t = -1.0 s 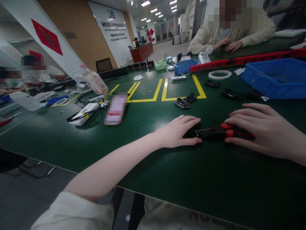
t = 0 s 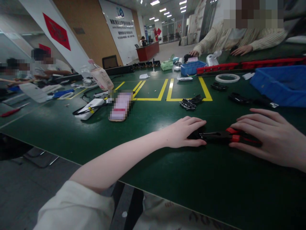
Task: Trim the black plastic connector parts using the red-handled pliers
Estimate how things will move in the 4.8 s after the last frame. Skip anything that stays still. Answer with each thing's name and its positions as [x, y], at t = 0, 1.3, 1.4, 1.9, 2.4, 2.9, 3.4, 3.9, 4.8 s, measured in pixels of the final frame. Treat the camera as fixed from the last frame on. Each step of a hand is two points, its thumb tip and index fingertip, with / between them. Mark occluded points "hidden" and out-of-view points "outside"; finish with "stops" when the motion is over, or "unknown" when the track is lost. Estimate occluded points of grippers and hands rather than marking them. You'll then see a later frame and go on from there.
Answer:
red-handled needle-nose pliers: [229, 137] [230, 137] [229, 136] [230, 136] [230, 135] [241, 126] [239, 132] [244, 123] [230, 119]
black plastic connector part: [197, 135] [197, 135] [196, 134] [196, 134] [196, 135] [194, 131] [189, 136] [198, 123] [206, 120]
left hand: [205, 144]/[207, 122] [206, 144]/[210, 124] [205, 144]/[209, 124] [206, 143]/[209, 125] [206, 145]/[205, 123] [198, 140]/[201, 123] [196, 147]/[196, 131] [205, 128]/[202, 125] [220, 126]/[211, 119]
right hand: [234, 144]/[231, 130] [232, 143]/[230, 131] [232, 144]/[230, 130] [232, 144]/[230, 131] [233, 142]/[229, 127] [243, 132]/[239, 117] [242, 134]/[237, 121] [243, 119]/[239, 113] [230, 115]/[230, 116]

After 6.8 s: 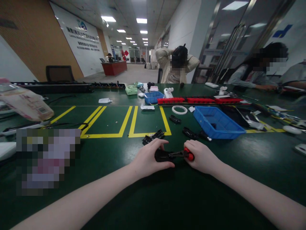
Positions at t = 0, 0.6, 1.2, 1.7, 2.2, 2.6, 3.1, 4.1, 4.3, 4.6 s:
red-handled needle-nose pliers: [185, 155] [187, 154] [184, 159] [185, 160] [185, 164] [185, 162] [183, 159] [185, 162] stops
black plastic connector part: [163, 156] [162, 152] [166, 160] [167, 161] [169, 168] [167, 167] [163, 158] [164, 163] [164, 164] [166, 165]
left hand: [174, 166]/[169, 145] [169, 162]/[169, 139] [179, 180]/[172, 145] [176, 176]/[171, 148] [177, 190]/[176, 156] [176, 184]/[173, 155] [173, 172]/[168, 151] [174, 177]/[168, 153] [173, 180]/[170, 154] [173, 183]/[175, 148]
right hand: [187, 155]/[187, 155] [187, 156]/[187, 154] [185, 157]/[185, 156] [185, 156]/[185, 156] [185, 157]/[184, 157] [187, 158]/[184, 157] [188, 162]/[186, 159] stops

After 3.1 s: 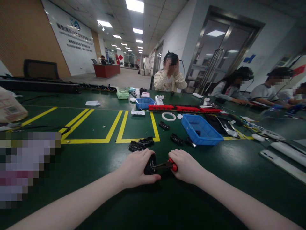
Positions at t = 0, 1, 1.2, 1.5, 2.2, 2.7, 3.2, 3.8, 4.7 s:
black plastic connector part: [151, 165] [151, 169] [151, 170] [152, 172] [155, 166] [157, 171] [159, 173] stops
left hand: [160, 178]/[156, 157] [160, 184]/[155, 160] [159, 187]/[157, 160] [158, 191]/[162, 154] [158, 182]/[162, 153] [163, 183]/[166, 162] [165, 185]/[164, 171] [168, 184]/[162, 176] [166, 183]/[152, 176]

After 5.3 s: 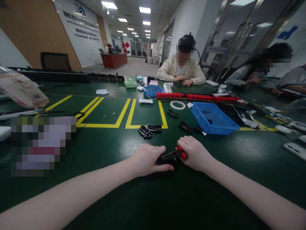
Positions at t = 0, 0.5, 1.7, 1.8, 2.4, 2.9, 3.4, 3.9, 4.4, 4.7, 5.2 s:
red-handled needle-nose pliers: [179, 153] [179, 153] [181, 152] [181, 150] [188, 142] [189, 143] [194, 146] [202, 151] [191, 147] [193, 148] [193, 141]
black plastic connector part: [166, 160] [166, 159] [167, 159] [166, 159] [157, 160] [151, 161] [150, 162] [159, 155] stops
small metal pin: hidden hidden hidden hidden [175, 159] [175, 159] [175, 159] [175, 159] [172, 160] [174, 159] [167, 151]
left hand: [173, 169]/[160, 159] [171, 168]/[160, 158] [172, 172]/[160, 158] [171, 172]/[160, 157] [159, 170]/[150, 158] [156, 179]/[146, 161] [155, 176]/[149, 161] [148, 157]/[156, 154] [149, 156]/[156, 153] [149, 156]/[156, 151] [149, 155]/[157, 146]
right hand: [180, 152]/[179, 151] [181, 153]/[179, 152] [180, 152]/[180, 150] [180, 151]/[179, 148] [189, 144]/[189, 136] [198, 152]/[199, 134] [204, 156]/[203, 138] [218, 159]/[205, 136] [206, 152]/[192, 134] [209, 152]/[196, 135] [211, 147]/[200, 126]

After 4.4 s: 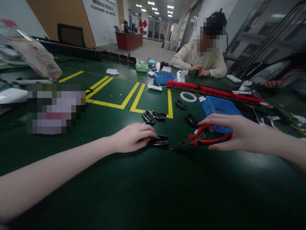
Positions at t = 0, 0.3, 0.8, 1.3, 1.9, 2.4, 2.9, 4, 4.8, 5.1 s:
red-handled needle-nose pliers: [194, 140] [196, 141] [198, 134] [193, 132] [182, 152] [182, 150] [181, 150] [181, 150] [180, 154] [179, 157]
black plastic connector part: [159, 141] [159, 141] [159, 141] [157, 141] [157, 142] [158, 141] [158, 140] [158, 140] [153, 145] [152, 146]
small metal pin: [171, 149] [173, 148] [168, 139] [165, 130] [156, 145] [158, 143] hidden hidden hidden hidden
left hand: [149, 140]/[156, 139] [149, 140]/[157, 138] [149, 140]/[159, 132] [150, 144]/[159, 134] [151, 150]/[156, 143] [151, 150]/[156, 143] [152, 149]/[157, 143] [151, 149]/[156, 144] [152, 158]/[164, 135] [152, 160]/[162, 139]
right hand: [210, 147]/[198, 128] [212, 148]/[203, 129] [217, 143]/[210, 119] [204, 144]/[205, 122] [192, 162]/[194, 142] [190, 161]/[193, 141] [189, 161]/[192, 141] [190, 162]/[195, 143] [190, 165]/[193, 146] [190, 167]/[194, 148]

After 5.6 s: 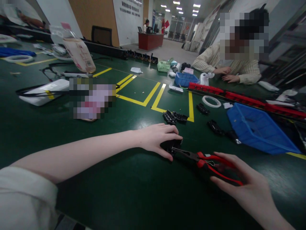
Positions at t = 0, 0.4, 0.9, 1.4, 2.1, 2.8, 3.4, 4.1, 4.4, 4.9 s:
red-handled needle-nose pliers: [200, 160] [198, 161] [198, 160] [203, 164] [201, 166] [203, 168] [209, 162] [213, 162] [214, 166] [212, 167]
black plastic connector part: [171, 146] [170, 146] [170, 147] [172, 148] [173, 150] [168, 147] [175, 148] [177, 149] [175, 151] [176, 154]
left hand: [171, 161]/[183, 139] [172, 162]/[184, 141] [172, 161]/[184, 141] [172, 164]/[185, 141] [173, 166]/[186, 144] [172, 164]/[177, 141] [178, 160]/[177, 144] [178, 157]/[178, 146] [177, 160]/[178, 150] [177, 160]/[178, 151]
right hand: [212, 173]/[215, 154] [206, 175]/[210, 155] [205, 170]/[203, 150] [202, 171]/[204, 158] [200, 172]/[203, 160] [202, 177]/[205, 162] [208, 171]/[213, 157] [212, 169]/[210, 159] [213, 171]/[211, 162] [211, 174]/[209, 162]

